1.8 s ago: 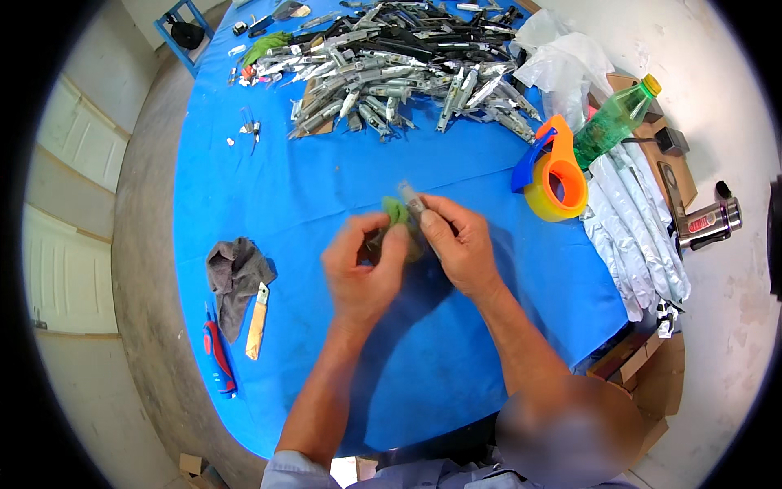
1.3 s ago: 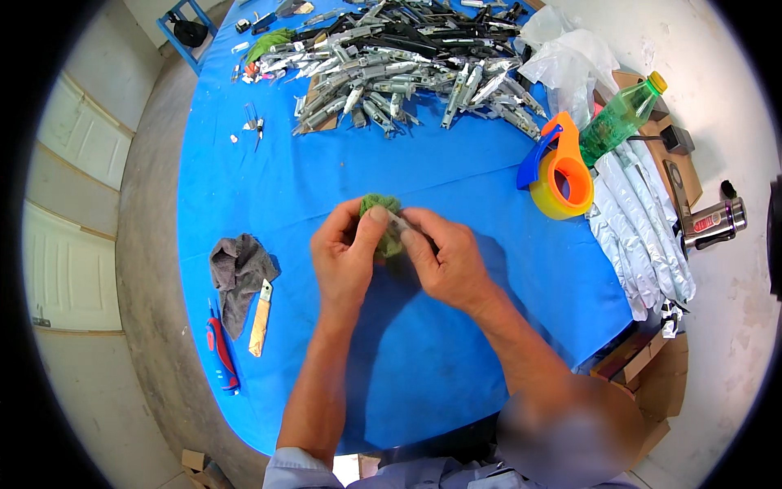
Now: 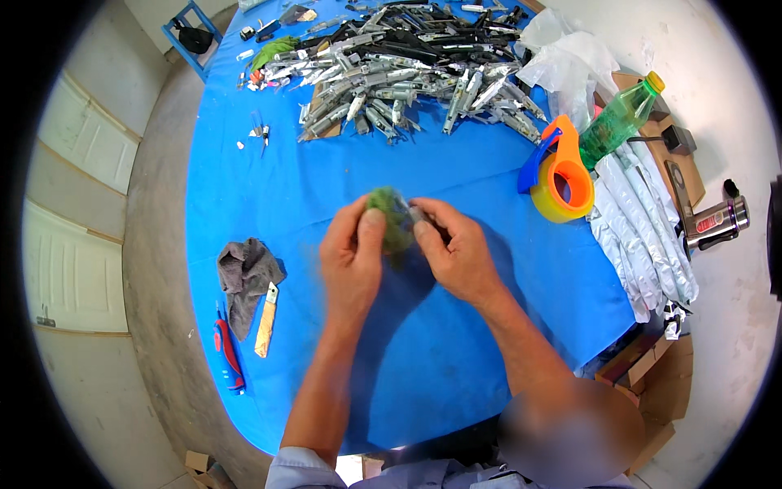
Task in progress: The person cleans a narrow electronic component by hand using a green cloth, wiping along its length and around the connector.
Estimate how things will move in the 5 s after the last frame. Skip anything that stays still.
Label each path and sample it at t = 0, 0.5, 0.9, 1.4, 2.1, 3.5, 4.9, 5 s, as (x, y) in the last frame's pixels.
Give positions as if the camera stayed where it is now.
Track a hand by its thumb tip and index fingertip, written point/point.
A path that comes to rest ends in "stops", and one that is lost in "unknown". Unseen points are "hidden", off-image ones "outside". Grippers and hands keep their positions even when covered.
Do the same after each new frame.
green wiping cloth: (390, 219) (402, 224) (395, 216) (381, 218) (387, 222) (394, 227) (442, 255) (451, 261)
narrow silver electronic component: (417, 218) (425, 211) (420, 223) (419, 215) (418, 219) (413, 240) (435, 216) (441, 215)
left hand: (374, 212)/(377, 200) (395, 228)/(395, 211) (390, 223)/(389, 207) (363, 210)/(369, 201) (376, 216)/(380, 204) (390, 218)/(383, 206) (433, 247)/(430, 240) (444, 257)/(440, 247)
right hand: (418, 228)/(414, 209) (422, 225)/(419, 201) (412, 238)/(411, 210) (420, 232)/(418, 201) (423, 232)/(422, 206) (419, 220)/(406, 210) (438, 210)/(426, 191) (444, 206)/(434, 185)

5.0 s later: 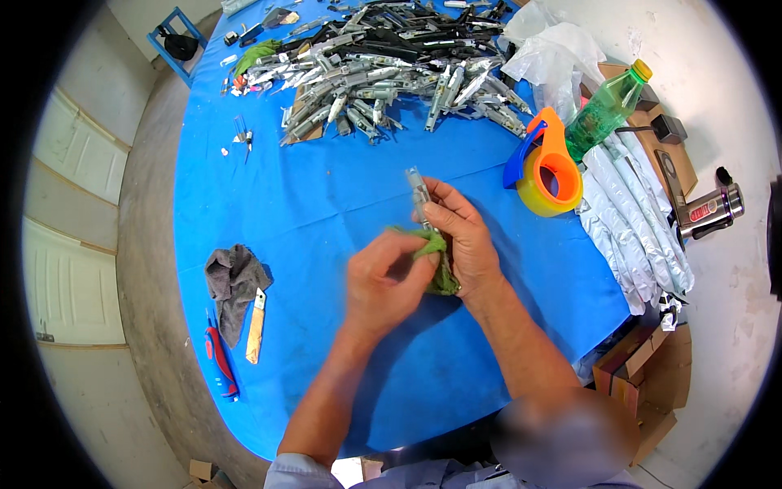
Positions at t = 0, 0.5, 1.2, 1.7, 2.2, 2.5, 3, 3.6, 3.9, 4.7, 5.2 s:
green wiping cloth: (437, 260) (410, 252) (419, 255) (428, 281) (387, 241) (394, 241) (431, 259) (418, 254) (404, 242) (440, 285) (398, 243)
narrow silver electronic component: (425, 214) (435, 231) (411, 218) (421, 232) (400, 246) (405, 246) (422, 228) (438, 234) (417, 246) (434, 237) (420, 275)
left hand: (430, 256)/(425, 247) (401, 238)/(398, 234) (411, 251)/(406, 248) (419, 266)/(415, 263) (375, 231)/(372, 227) (383, 233)/(378, 229) (422, 252)/(415, 246) (410, 243)/(409, 243) (393, 232)/(388, 228) (435, 272)/(430, 265) (388, 230)/(384, 229)
right hand: (428, 204)/(417, 183) (434, 200)/(423, 184) (413, 206)/(407, 191) (420, 201)/(408, 185) (392, 227)/(380, 205) (398, 225)/(389, 203) (423, 213)/(416, 193) (434, 209)/(427, 191) (413, 224)/(402, 208) (433, 207)/(427, 197) (406, 228)/(399, 211)

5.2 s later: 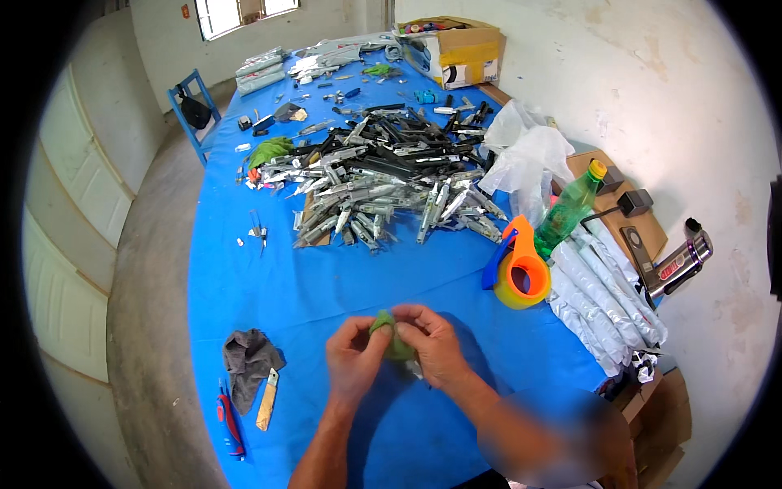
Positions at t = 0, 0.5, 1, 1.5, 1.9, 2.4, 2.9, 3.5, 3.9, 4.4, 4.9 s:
green wiping cloth: (393, 337) (415, 352) (435, 375) (403, 341) (419, 356) (420, 366) (404, 344) (431, 365) (405, 348) (428, 362) (413, 354)
narrow silver electronic component: (412, 363) (406, 326) (430, 331) (415, 362) (413, 328) (423, 326) (416, 363) (425, 330) (424, 340) (428, 329) (437, 321)
left hand: (385, 327)/(382, 326) (408, 346)/(404, 342) (428, 365)/(424, 361) (396, 335)/(394, 329) (415, 353)/(412, 348) (415, 354)/(412, 352) (400, 336)/(397, 333) (427, 364)/(423, 360) (401, 339)/(399, 337) (423, 359)/(419, 356) (409, 344)/(406, 342)
right hand: (400, 325)/(394, 311) (411, 318)/(405, 306) (430, 304)/(427, 293) (406, 325)/(401, 306) (416, 313)/(415, 295) (424, 306)/(425, 285) (405, 320)/(397, 304) (422, 304)/(420, 287) (420, 307)/(417, 288) (423, 306)/(424, 286) (444, 289)/(434, 276)

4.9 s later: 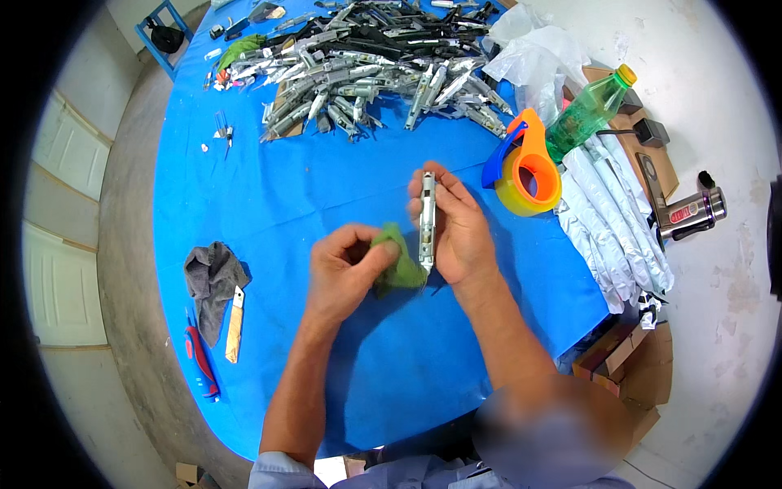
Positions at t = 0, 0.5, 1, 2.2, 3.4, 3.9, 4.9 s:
green wiping cloth: (398, 262) (413, 264) (405, 270) hidden hidden (437, 280) (437, 279)
narrow silver electronic component: (428, 222) (416, 228) (431, 228) (440, 254) hidden hidden hidden
left hand: (393, 249)/(390, 246) (408, 256)/(404, 252) (399, 257)/(397, 257) (441, 268)/(431, 260) (444, 264)/(442, 248) (436, 265)/(423, 264) (436, 270)/(428, 266)
right hand: (438, 183)/(426, 167) (418, 197)/(413, 178) (445, 179)/(434, 163) (448, 173)/(426, 159) (411, 269)/(403, 251) (444, 95)/(440, 86) (421, 62)/(422, 56)

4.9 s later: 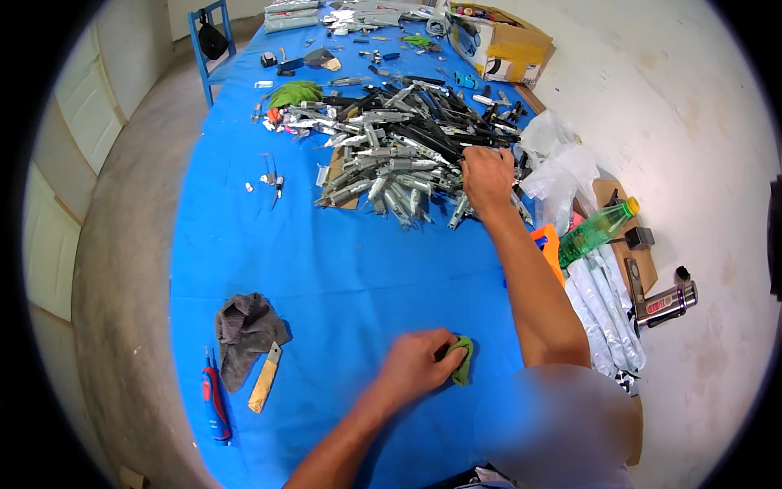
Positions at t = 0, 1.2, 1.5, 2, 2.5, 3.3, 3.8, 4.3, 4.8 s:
green wiping cloth: (461, 358) (373, 303) (382, 301) (382, 303) (342, 294) (407, 304) (398, 299) (355, 294) (406, 301)
narrow black electronic component: hidden (417, 293) (418, 293) (418, 294) (406, 294) (382, 297) (365, 288) (393, 307) (378, 287)
left hand: (461, 351)/(453, 346) (358, 277)/(362, 286) (367, 277)/(368, 285) (366, 276)/(368, 284) (313, 271)/(326, 276) (424, 317)/(421, 307) (398, 304)/(394, 298) (347, 277)/(339, 273) (406, 311)/(404, 304)
right hand: (465, 164)/(468, 159) (455, 287)/(449, 288) (450, 290)/(445, 290) (448, 291)/(445, 290) (437, 301)/(443, 289) (431, 314)/(430, 298) (423, 320)/(422, 301) (418, 326)/(417, 309) (420, 324)/(422, 313)

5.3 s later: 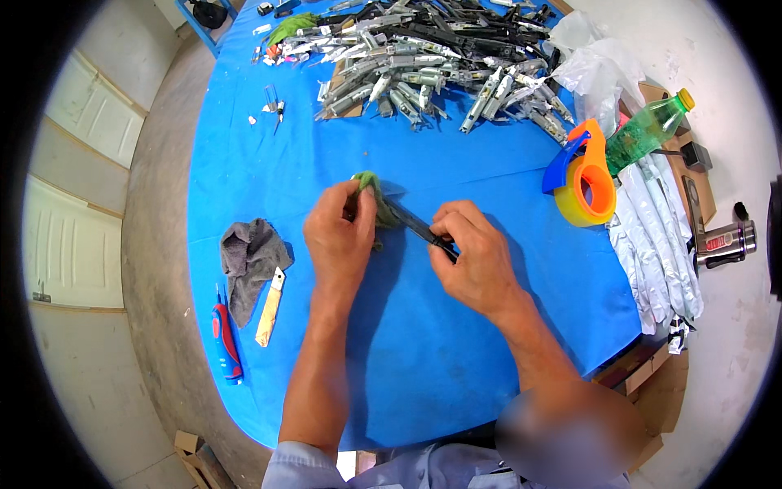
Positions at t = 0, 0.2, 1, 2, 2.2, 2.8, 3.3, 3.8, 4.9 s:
green wiping cloth: (378, 203) (374, 201) (378, 207) (416, 215) (384, 205) (414, 216) (388, 207) (377, 200) (389, 248)
narrow black electronic component: (412, 222) (413, 217) (412, 221) (427, 221) (414, 215) (422, 225) (414, 219) (413, 214) (435, 268)
left hand: (367, 190)/(361, 185) (368, 189)/(364, 187) (370, 196)/(362, 191) (408, 210)/(402, 203) (375, 196)/(367, 193) (406, 211)/(399, 205) (381, 196)/(374, 195) (360, 187)/(357, 188) (386, 235)/(379, 228)
right hand: (440, 243)/(442, 232) (448, 237)/(447, 226) (440, 243)/(449, 234) (439, 243)/(442, 229) (435, 246)/(440, 229) (439, 246)/(443, 230) (438, 248)/(444, 231) (442, 238)/(446, 227) (459, 291)/(467, 278)

